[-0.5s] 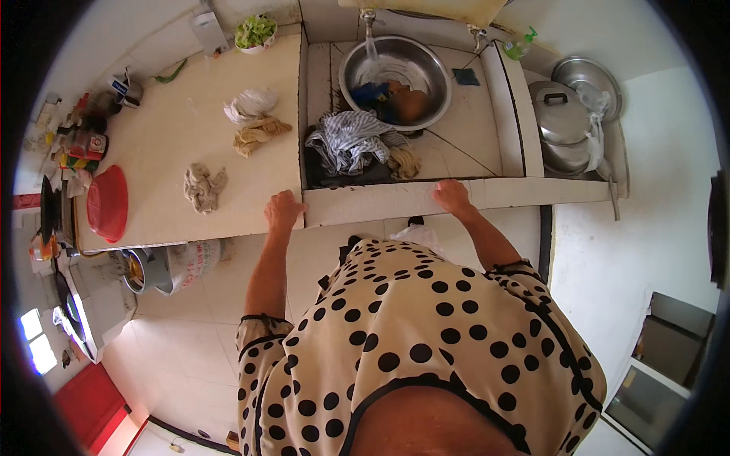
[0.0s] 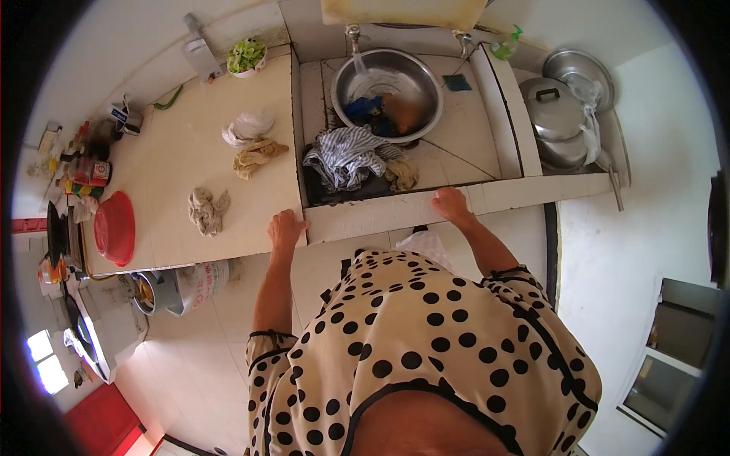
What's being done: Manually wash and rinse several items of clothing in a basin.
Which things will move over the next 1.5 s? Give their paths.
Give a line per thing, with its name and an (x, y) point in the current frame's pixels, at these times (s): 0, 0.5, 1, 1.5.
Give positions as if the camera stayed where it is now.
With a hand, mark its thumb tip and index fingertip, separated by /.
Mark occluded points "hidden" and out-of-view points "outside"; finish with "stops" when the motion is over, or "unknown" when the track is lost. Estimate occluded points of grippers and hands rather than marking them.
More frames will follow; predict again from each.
right hand: (436, 201)/(440, 201) (437, 199)/(441, 201) (421, 150)/(424, 159) (360, 42)/(367, 47)

